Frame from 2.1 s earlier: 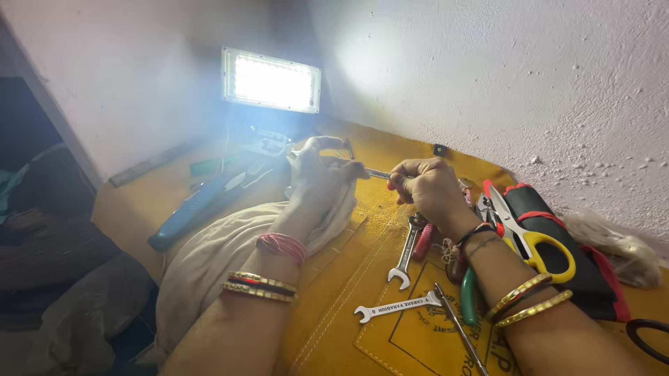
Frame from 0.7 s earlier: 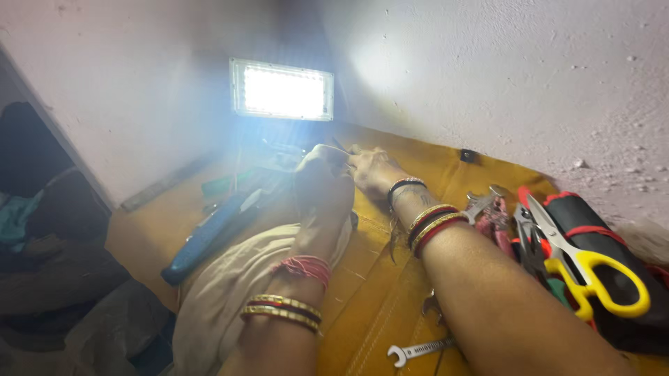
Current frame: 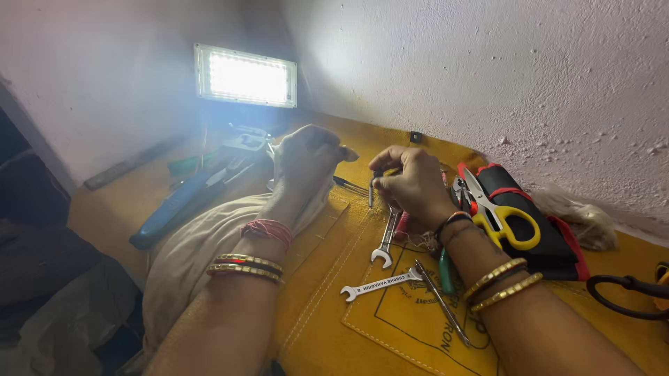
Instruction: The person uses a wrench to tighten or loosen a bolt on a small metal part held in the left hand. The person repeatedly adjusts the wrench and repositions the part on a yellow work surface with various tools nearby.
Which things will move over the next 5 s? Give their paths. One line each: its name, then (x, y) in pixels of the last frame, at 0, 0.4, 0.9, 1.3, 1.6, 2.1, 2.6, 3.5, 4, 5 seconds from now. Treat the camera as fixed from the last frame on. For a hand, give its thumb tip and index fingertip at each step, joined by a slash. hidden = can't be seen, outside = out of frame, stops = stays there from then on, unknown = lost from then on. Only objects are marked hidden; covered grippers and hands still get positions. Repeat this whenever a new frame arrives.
beige cloth rag: (209, 245) (214, 251) (218, 250) (221, 246) (218, 246) (221, 245) (217, 248) (222, 253) (239, 249) (227, 253)
dark metal spring caliper: (373, 183) (376, 169) (380, 174) (385, 171) (389, 168) (383, 160) (365, 165) (366, 184) (366, 180) (367, 171)
left hand: (344, 148)/(334, 141) (368, 172)/(364, 165) (364, 162)/(362, 157) (379, 175)/(378, 173) (368, 178)/(380, 168) (362, 158)/(362, 156) (347, 152)/(353, 168) (346, 159)/(341, 148) (363, 157)/(359, 154) (334, 171)/(331, 155)
right hand: (380, 182)/(374, 169) (385, 174)/(376, 159) (367, 189)/(376, 160) (374, 178)/(384, 157) (383, 166)/(390, 150) (377, 164)/(373, 164) (367, 165)/(363, 160) (363, 169)/(366, 168) (376, 165)/(377, 159) (375, 174)/(374, 170)

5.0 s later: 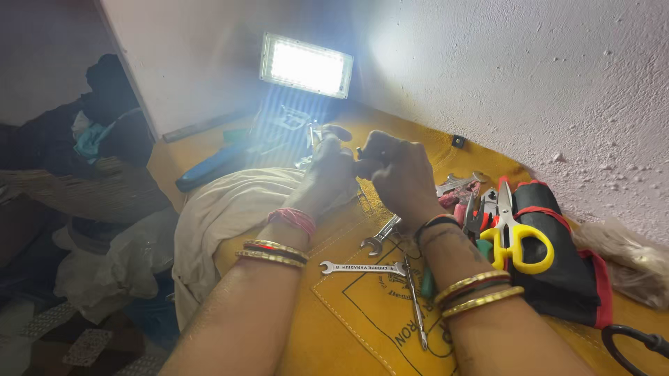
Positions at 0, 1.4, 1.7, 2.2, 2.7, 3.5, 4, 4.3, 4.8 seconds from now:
dark metal spring caliper: (359, 157) (363, 168) (361, 164) (388, 167) (387, 169) (372, 173) (374, 176) (367, 178) (353, 175)
left hand: (344, 159)/(346, 144) (350, 146)/(340, 136) (361, 168)/(371, 161) (329, 136)/(339, 142) (372, 160)/(374, 154) (368, 152)/(361, 151) (366, 172)/(359, 171) (351, 170)/(357, 171) (342, 162)/(352, 156)
right hand: (367, 161)/(367, 157) (361, 165)/(368, 168) (362, 162)/(361, 156) (393, 158)/(384, 158) (393, 159)/(386, 159) (383, 160)/(383, 161) (377, 165)/(378, 168) (372, 168)/(380, 167) (364, 166)/(359, 165)

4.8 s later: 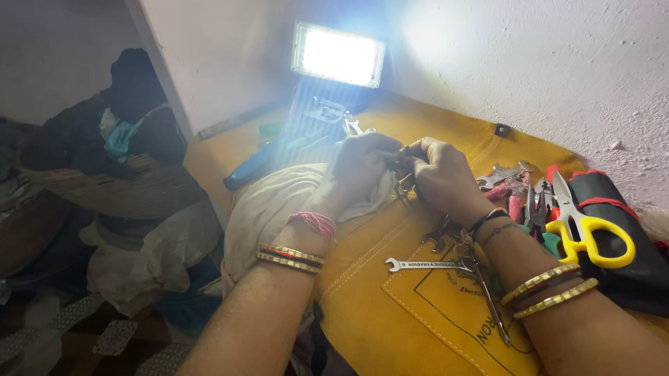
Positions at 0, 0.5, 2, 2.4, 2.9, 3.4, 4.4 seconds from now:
beige cloth rag: (277, 207) (280, 208) (266, 193) (272, 202) (273, 203) (270, 202) (269, 212)
dark metal spring caliper: (400, 168) (410, 164) (411, 147) (416, 149) (416, 158) (439, 150) (371, 141)
left hand: (390, 155)/(399, 149) (395, 180)/(408, 170) (403, 111)/(408, 104) (406, 124)/(405, 121) (405, 130)/(402, 117) (420, 152)/(420, 148) (349, 140)/(345, 134)
right hand: (413, 159)/(405, 157) (415, 152)/(406, 152) (431, 146)/(423, 153) (427, 139)/(413, 149) (426, 139)/(413, 149) (451, 138)/(436, 146) (379, 142)/(384, 137)

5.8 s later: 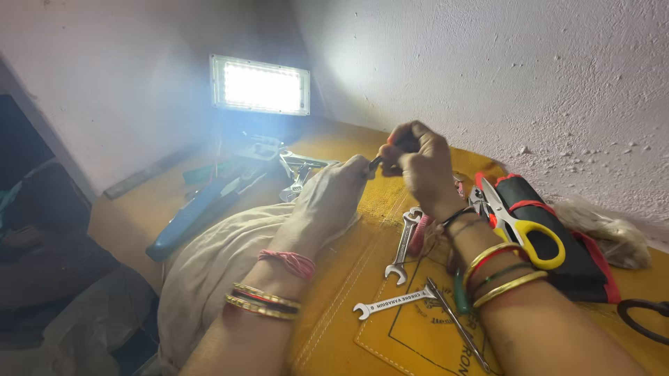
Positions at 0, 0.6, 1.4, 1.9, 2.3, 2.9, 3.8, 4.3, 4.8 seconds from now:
dark metal spring caliper: (380, 160) (390, 157) (401, 148) (368, 144) (328, 150) (331, 169) (340, 153) (367, 150) (413, 150)
left hand: (361, 177)/(361, 175) (373, 170)/(366, 178) (349, 187)/(364, 174) (306, 145)/(314, 143) (317, 145)/(326, 143) (323, 150)/(324, 147) (332, 146)/(325, 140) (357, 168)/(339, 144) (352, 163)/(344, 148)
right hand: (386, 149)/(389, 143) (399, 141)/(405, 134) (423, 136)/(428, 129) (393, 153)/(391, 148) (345, 163)/(345, 166) (345, 173)/(349, 181) (355, 166)/(354, 168) (364, 142)/(367, 148) (442, 131)/(440, 123)

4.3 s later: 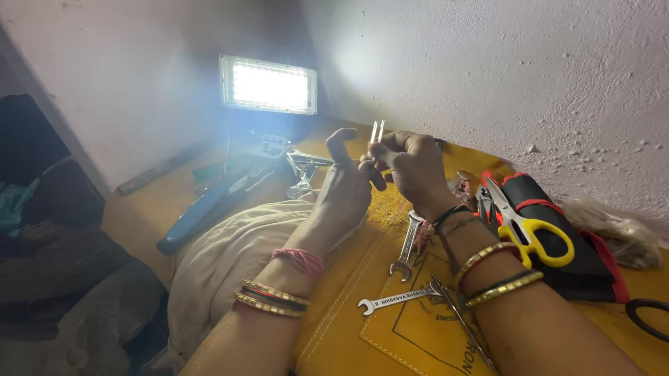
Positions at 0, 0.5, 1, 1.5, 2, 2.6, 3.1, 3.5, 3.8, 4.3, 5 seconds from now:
dark metal spring caliper: (375, 149) (422, 151) (327, 128) (311, 141) (294, 154) stops
silver open-ended wrench: (408, 247) (408, 247) (408, 247) (408, 247) (405, 249) (404, 216) (402, 182) (404, 193) (411, 195) (386, 187) (388, 184)
left hand: (365, 168)/(348, 144) (360, 162)/(353, 148) (325, 153)/(333, 139) (316, 152)/(310, 141) (385, 191)/(377, 188) (370, 164)/(365, 162) (407, 188)/(406, 175) (398, 192)/(389, 186) (398, 188)/(388, 171) (364, 160)/(356, 153) (370, 171)/(361, 146)
right hand: (373, 142)/(376, 148) (451, 131)/(449, 124) (349, 150)/(356, 135) (367, 203)/(360, 198) (412, 214)/(409, 205) (387, 194)/(392, 175) (409, 157)/(417, 137) (409, 189)/(407, 185) (427, 185)/(417, 181) (411, 188)/(401, 184) (414, 187)/(403, 196)

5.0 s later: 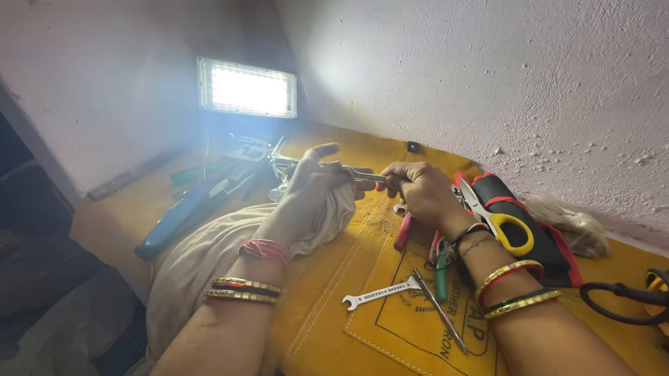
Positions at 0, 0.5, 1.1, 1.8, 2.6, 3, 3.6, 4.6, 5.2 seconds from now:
silver open-ended wrench: (366, 176) (362, 174) (375, 163) (353, 177) (340, 156) (373, 178) (373, 161) (388, 169) (362, 167)
left hand: (348, 165)/(339, 142) (332, 171)/(322, 150) (325, 163)/(317, 158) (321, 163)/(313, 161) (342, 155)/(323, 138) (377, 184)/(356, 148) (344, 163)/(324, 136) (360, 179)/(347, 160) (325, 152)/(310, 143)
right hand: (390, 181)/(379, 189) (400, 186)/(376, 179) (396, 166)/(387, 167) (368, 181)/(370, 176) (344, 192)/(348, 187) (381, 162)/(376, 161) (401, 154)/(398, 149) (418, 151)/(413, 146) (387, 166)/(380, 172)

